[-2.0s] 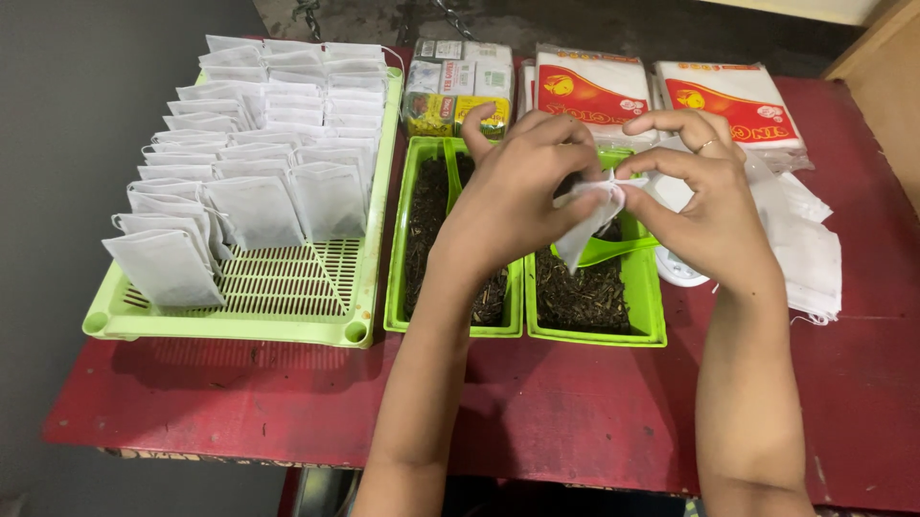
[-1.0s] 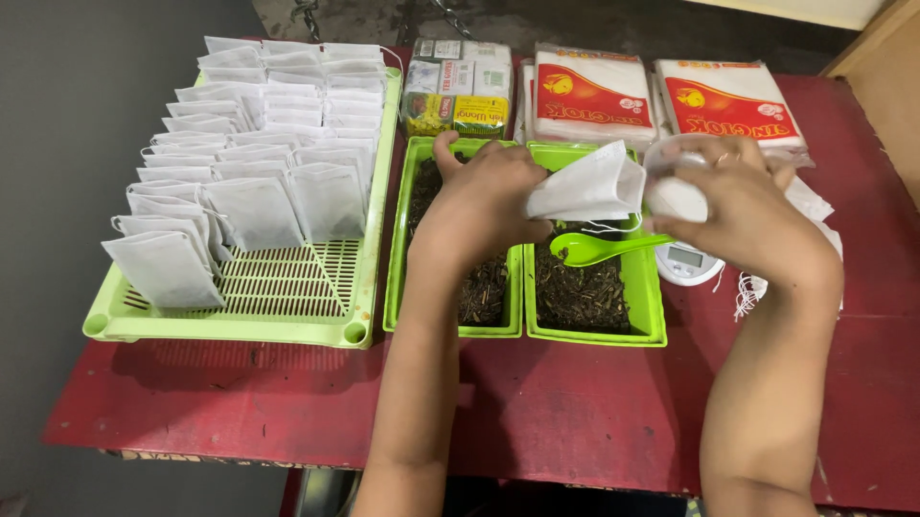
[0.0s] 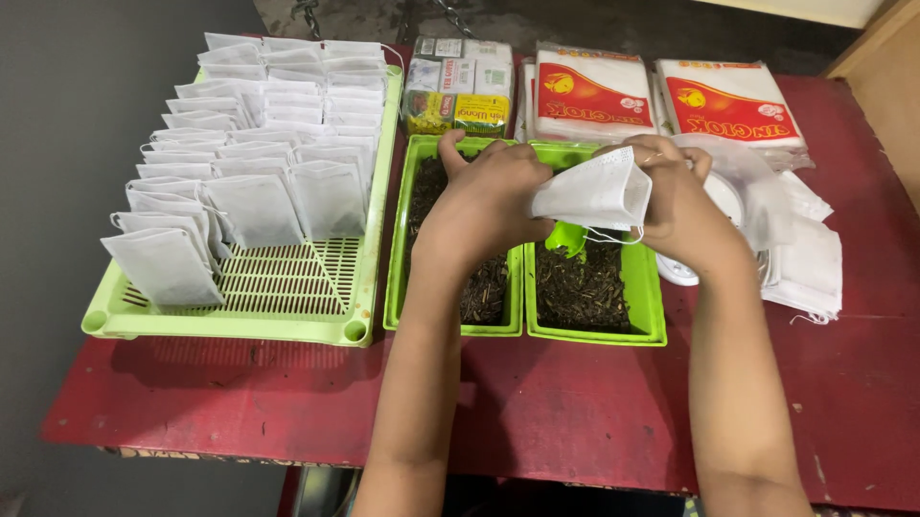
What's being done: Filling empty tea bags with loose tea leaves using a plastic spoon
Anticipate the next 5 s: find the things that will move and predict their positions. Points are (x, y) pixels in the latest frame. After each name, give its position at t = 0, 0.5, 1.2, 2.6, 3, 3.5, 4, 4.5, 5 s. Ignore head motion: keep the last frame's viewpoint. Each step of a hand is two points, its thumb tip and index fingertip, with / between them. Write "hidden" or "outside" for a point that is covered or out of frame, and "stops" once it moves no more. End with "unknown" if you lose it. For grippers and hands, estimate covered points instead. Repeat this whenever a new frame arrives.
white drawstring tea bag: (594, 192) (592, 194) (590, 196) (587, 198) (581, 197) (564, 191) (566, 194) (592, 176) (615, 175)
green plastic spoon: (578, 233) (584, 236) (592, 240) (685, 155) (680, 143) (628, 222) (598, 240) (595, 266) (595, 266)
left hand: (541, 227)/(543, 195) (541, 228)/(540, 195) (541, 231)/(532, 212) (563, 256)/(533, 240) (562, 252)/(526, 236) (540, 245)/(513, 225) (539, 245)/(512, 227) (568, 224)/(553, 211) (595, 243)/(607, 172)
right hand: (605, 232)/(605, 187) (633, 193)/(632, 182) (645, 211)/(623, 196) (770, 129)/(754, 131) (787, 158)/(769, 135) (642, 183)/(646, 183) (643, 219)/(656, 220) (602, 215)/(618, 211) (664, 148)/(671, 152)

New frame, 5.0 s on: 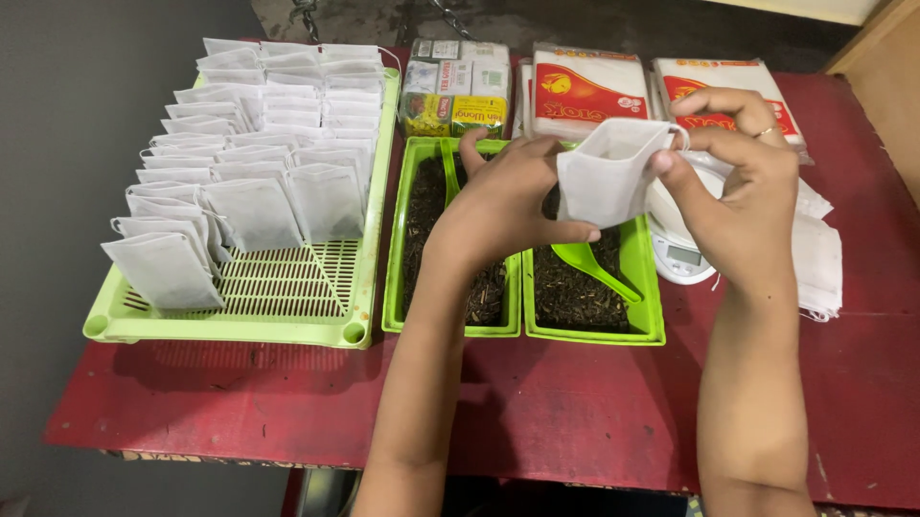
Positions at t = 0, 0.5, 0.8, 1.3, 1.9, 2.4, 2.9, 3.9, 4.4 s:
white drawstring tea bag: (608, 174) (606, 169) (609, 167) (605, 173) (622, 167) (628, 119) (622, 99) (614, 136) (617, 178)
left hand: (590, 242)/(601, 171) (578, 214)/(564, 196) (580, 218)/(571, 198) (575, 220)/(564, 205) (588, 214)/(565, 185) (578, 185)/(561, 185) (575, 180)/(560, 185) (585, 212)/(575, 178) (600, 218)/(572, 193)
right hand: (656, 147)/(663, 150) (653, 148)/(652, 151) (634, 160)/(639, 150) (633, 159)/(640, 145) (606, 183)/(617, 139) (600, 184)/(614, 192) (620, 167)/(618, 153) (609, 179)/(605, 155) (605, 186)/(617, 135)

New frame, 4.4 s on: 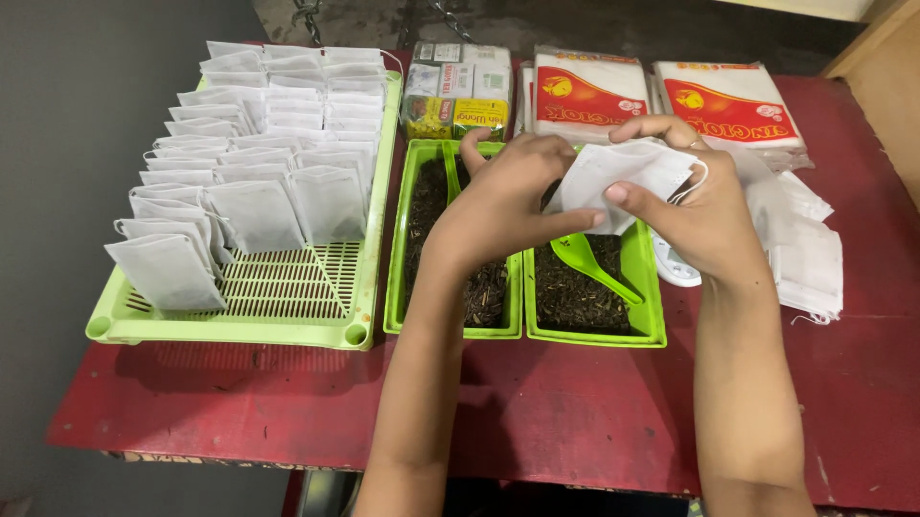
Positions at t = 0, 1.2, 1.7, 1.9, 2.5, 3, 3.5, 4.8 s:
white drawstring tea bag: (618, 181) (589, 218) (598, 192) (597, 213) (588, 206) (582, 207) (580, 211) (569, 170)
left hand: (602, 221)/(573, 197) (583, 192)/(587, 185) (603, 200)/(591, 168) (600, 207)/(589, 184) (575, 187)/(563, 185) (576, 187)/(566, 184) (614, 231)/(599, 187) (531, 219)/(515, 198)
right hand: (607, 189)/(618, 139) (606, 189)/(603, 181) (612, 173)/(618, 166) (603, 182)/(602, 176) (617, 179)/(623, 171) (602, 193)/(606, 176) (606, 185)/(613, 180) (599, 287)/(631, 273)

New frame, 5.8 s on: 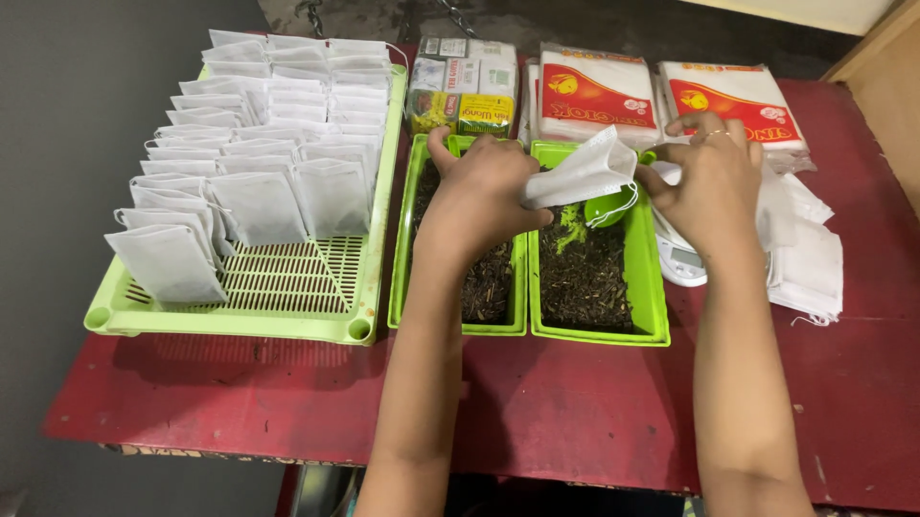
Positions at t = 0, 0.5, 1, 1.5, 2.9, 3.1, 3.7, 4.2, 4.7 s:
white drawstring tea bag: (584, 171) (586, 175) (586, 181) (566, 192) (569, 164) (573, 166) (582, 170) (597, 175) (610, 163)
green plastic spoon: (621, 194) (593, 238) (614, 235) (683, 185) (645, 198) (599, 224) (607, 267) stops
left hand: (546, 222)/(519, 207) (540, 219)/(528, 197) (544, 225)/(520, 210) (515, 233)/(505, 213) (557, 216)/(525, 196) (554, 216)/(534, 190) (574, 223)/(538, 198) (583, 253)/(566, 215) (590, 213)/(600, 169)
right hand: (637, 174)/(655, 167) (605, 220)/(619, 208) (634, 210)/(637, 199) (722, 151)/(725, 148) (661, 168)/(683, 155) (623, 199)/(639, 187) (643, 208)/(657, 206) (617, 185)/(621, 176) (651, 165)/(658, 167)

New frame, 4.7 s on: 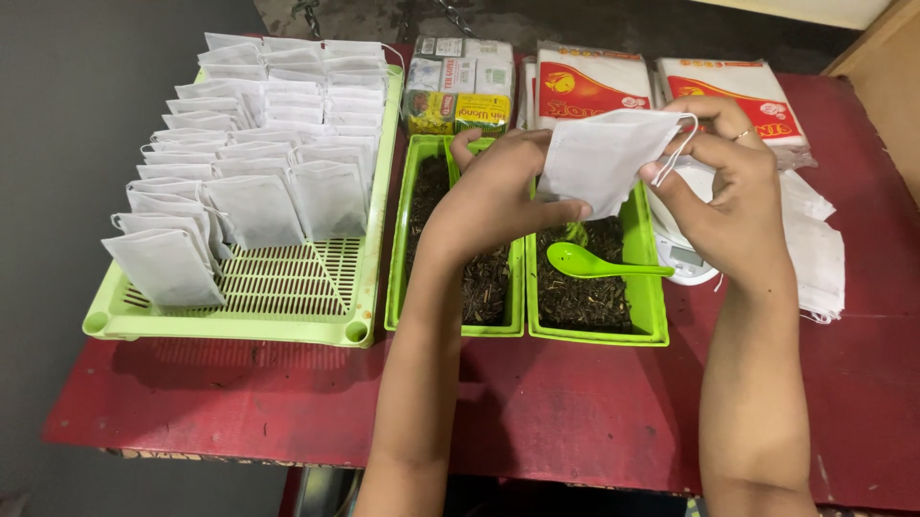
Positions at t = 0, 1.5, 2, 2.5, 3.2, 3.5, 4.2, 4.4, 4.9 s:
white drawstring tea bag: (604, 161) (618, 133) (641, 167) (618, 159) (588, 146) (584, 146) (594, 140) (601, 139) (726, 128)
left hand: (584, 212)/(594, 168) (602, 217)/(582, 190) (596, 224)/(572, 204) (581, 175)/(559, 182) (542, 157)/(532, 156) (545, 143)/(539, 158) (550, 144)/(545, 150) (560, 141)/(553, 154) (676, 115)/(675, 130)
right hand: (645, 163)/(652, 164) (608, 192)/(608, 182) (609, 180)/(624, 124) (591, 178)/(595, 157) (615, 159)/(634, 158) (610, 158)/(619, 161) (624, 151)/(634, 147) (631, 151)/(640, 145) (756, 145)/(766, 141)

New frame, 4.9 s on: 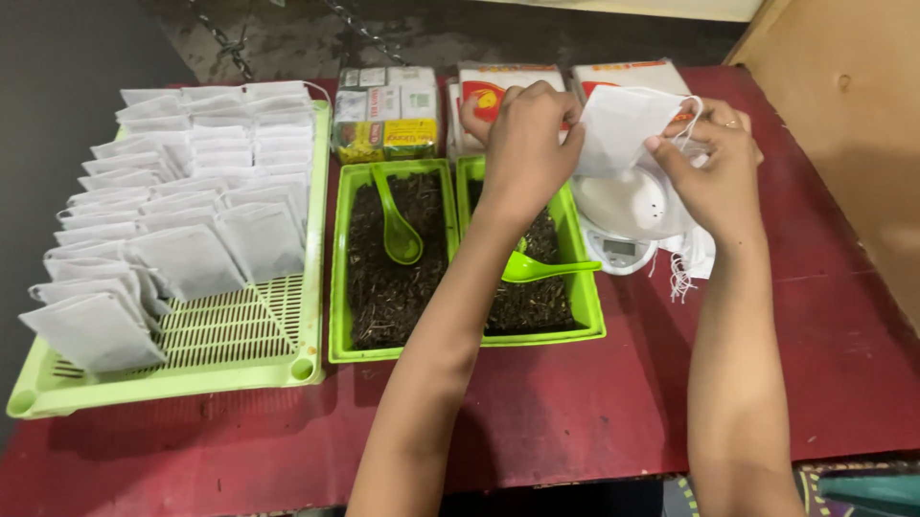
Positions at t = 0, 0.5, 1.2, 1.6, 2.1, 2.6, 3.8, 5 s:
white drawstring tea bag: (621, 131) (676, 133) (646, 156) (639, 148) (639, 148) (639, 148) (648, 149) (388, 139)
left hand: (572, 125)/(573, 138) (626, 123)/(627, 136) (617, 152)/(615, 151) (604, 146)/(602, 139) (583, 138)/(581, 134) (587, 137)/(587, 136) (616, 146)/(610, 146) (347, 150)/(353, 143)
right hand: (651, 142)/(660, 138) (703, 146)/(712, 144) (670, 170)/(675, 162) (683, 162)/(683, 151) (726, 167)/(724, 158) (720, 168)/(719, 157) (677, 156)/(688, 153) (416, 136)/(430, 136)

